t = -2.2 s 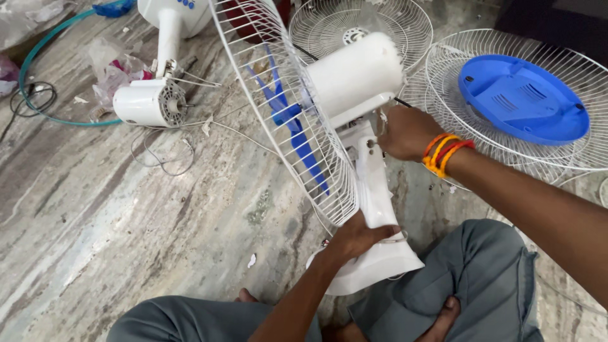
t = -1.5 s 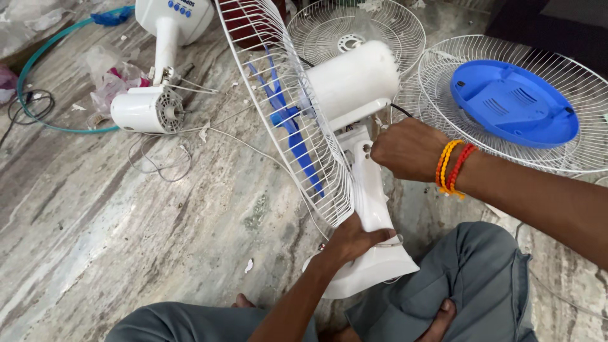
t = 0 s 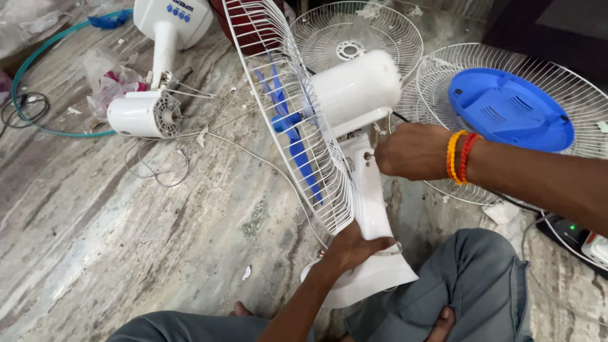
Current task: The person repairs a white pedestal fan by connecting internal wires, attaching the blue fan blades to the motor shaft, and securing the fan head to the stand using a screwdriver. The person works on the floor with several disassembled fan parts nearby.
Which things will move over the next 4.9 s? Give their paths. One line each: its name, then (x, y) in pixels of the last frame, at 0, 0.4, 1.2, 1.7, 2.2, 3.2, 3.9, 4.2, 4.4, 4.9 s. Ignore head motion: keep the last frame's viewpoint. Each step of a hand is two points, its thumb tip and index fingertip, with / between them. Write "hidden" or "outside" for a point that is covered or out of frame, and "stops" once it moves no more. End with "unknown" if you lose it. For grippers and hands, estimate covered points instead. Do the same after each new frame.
yellow screwdriver: hidden (374, 154) (377, 155) (370, 159) (364, 158) (367, 151) stops
left hand: (394, 244)/(371, 210) (395, 242)/(361, 204) (395, 244)/(370, 218) (391, 244)/(369, 226) (389, 244)/(364, 227) (388, 243)/(362, 224) (387, 245)/(369, 229) (388, 243)/(358, 228) (387, 245)/(363, 228) (387, 245)/(365, 227)
right hand: (393, 162)/(397, 157) (376, 156)/(387, 162) (386, 165)/(399, 158) (386, 167)/(387, 167) (367, 155)/(383, 159) (355, 157)/(367, 145) (366, 149)/(382, 132) (366, 141)/(375, 129) (373, 138)/(377, 126) (373, 141)/(384, 126)

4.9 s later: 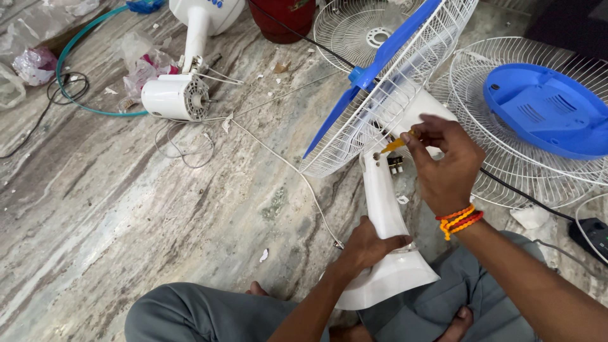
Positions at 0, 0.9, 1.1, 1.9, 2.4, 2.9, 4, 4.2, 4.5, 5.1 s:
left hand: (409, 243)/(386, 224) (408, 242)/(388, 222) (410, 242)/(381, 222) (408, 244)/(385, 224) (406, 242)/(373, 225) (407, 242)/(375, 223) (407, 243)/(386, 227) (408, 242)/(383, 226) (408, 243)/(387, 229) (408, 237)/(377, 225)
right hand: (405, 135)/(418, 120) (402, 140)/(410, 128) (406, 137)/(415, 129) (407, 143)/(411, 128) (407, 142)/(411, 128) (402, 144)/(404, 129) (392, 150)/(399, 133) (395, 144)/(405, 139) (398, 145)/(403, 135) (401, 142)/(413, 129)

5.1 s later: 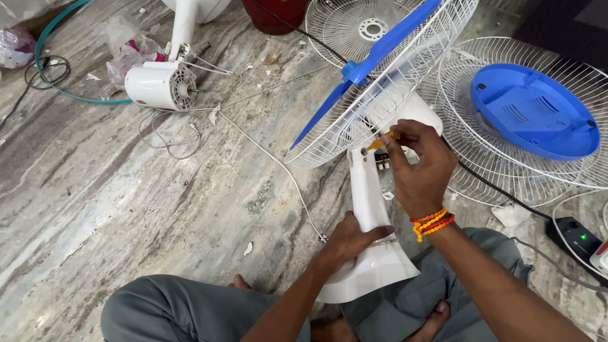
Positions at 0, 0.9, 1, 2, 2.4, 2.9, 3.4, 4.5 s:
right hand: (385, 136)/(398, 123) (384, 137)/(386, 123) (375, 139)/(387, 128) (379, 136)/(393, 134) (380, 140)/(386, 130) (383, 138)/(392, 128) (380, 140)/(391, 127) (385, 132)/(391, 121)

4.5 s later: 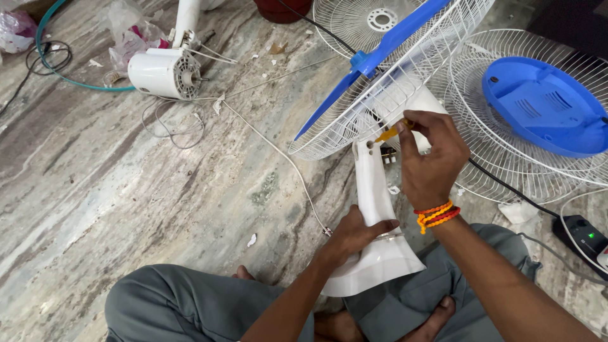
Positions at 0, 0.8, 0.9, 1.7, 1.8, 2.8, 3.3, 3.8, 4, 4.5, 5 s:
left hand: (395, 226)/(371, 217) (397, 225)/(373, 215) (397, 225)/(373, 215) (395, 218)/(375, 212) (391, 211)/(363, 203) (381, 160)/(360, 149) stops
right hand: (400, 126)/(407, 114) (390, 131)/(401, 127) (395, 128)/(406, 120) (399, 130)/(412, 116) (398, 130)/(416, 117) (406, 128)/(418, 113) (405, 127)/(420, 113) (404, 133)/(416, 118) (402, 136)/(418, 124) (411, 136)/(435, 118) (405, 138)/(416, 121)

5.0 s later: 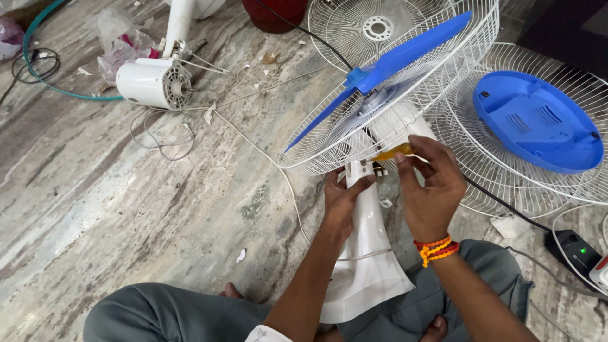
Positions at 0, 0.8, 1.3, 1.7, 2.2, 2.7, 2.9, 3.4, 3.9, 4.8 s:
left hand: (373, 179)/(353, 162) (340, 170)/(346, 164) (339, 167)/(352, 165) (338, 161)/(351, 162) (357, 169)/(346, 157) (359, 168)/(351, 165) (360, 169)/(349, 159) (343, 175)/(352, 169) (340, 173)/(348, 170) (337, 165)/(345, 165)

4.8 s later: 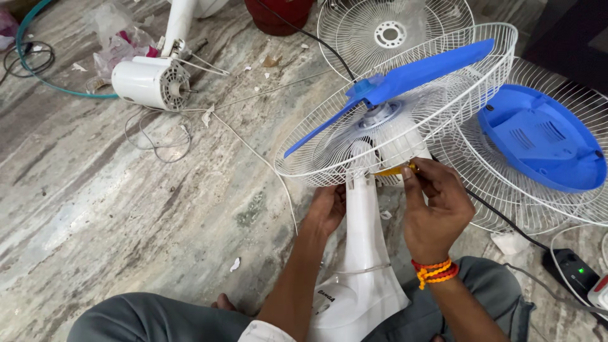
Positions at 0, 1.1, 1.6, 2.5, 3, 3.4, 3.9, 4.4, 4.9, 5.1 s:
yellow screwdriver: (393, 170) (397, 171) (399, 172) (425, 173) (395, 180) (386, 181) (377, 177) (373, 178) (388, 180) (381, 178)
left hand: (340, 174)/(349, 174) (334, 202)/(338, 198) (337, 177)/(338, 174) (376, 195)/(361, 176) (378, 197)/(362, 171) (373, 197)/(364, 175) (371, 197)/(364, 174) stops
right hand: (407, 172)/(417, 162) (405, 175)/(418, 162) (407, 174)/(421, 161) (448, 166)/(466, 158) (380, 181)/(381, 179) (371, 181)/(377, 174) (371, 177)/(376, 167) (368, 180)/(371, 166) (373, 180)/(376, 179) (369, 178)/(373, 174)

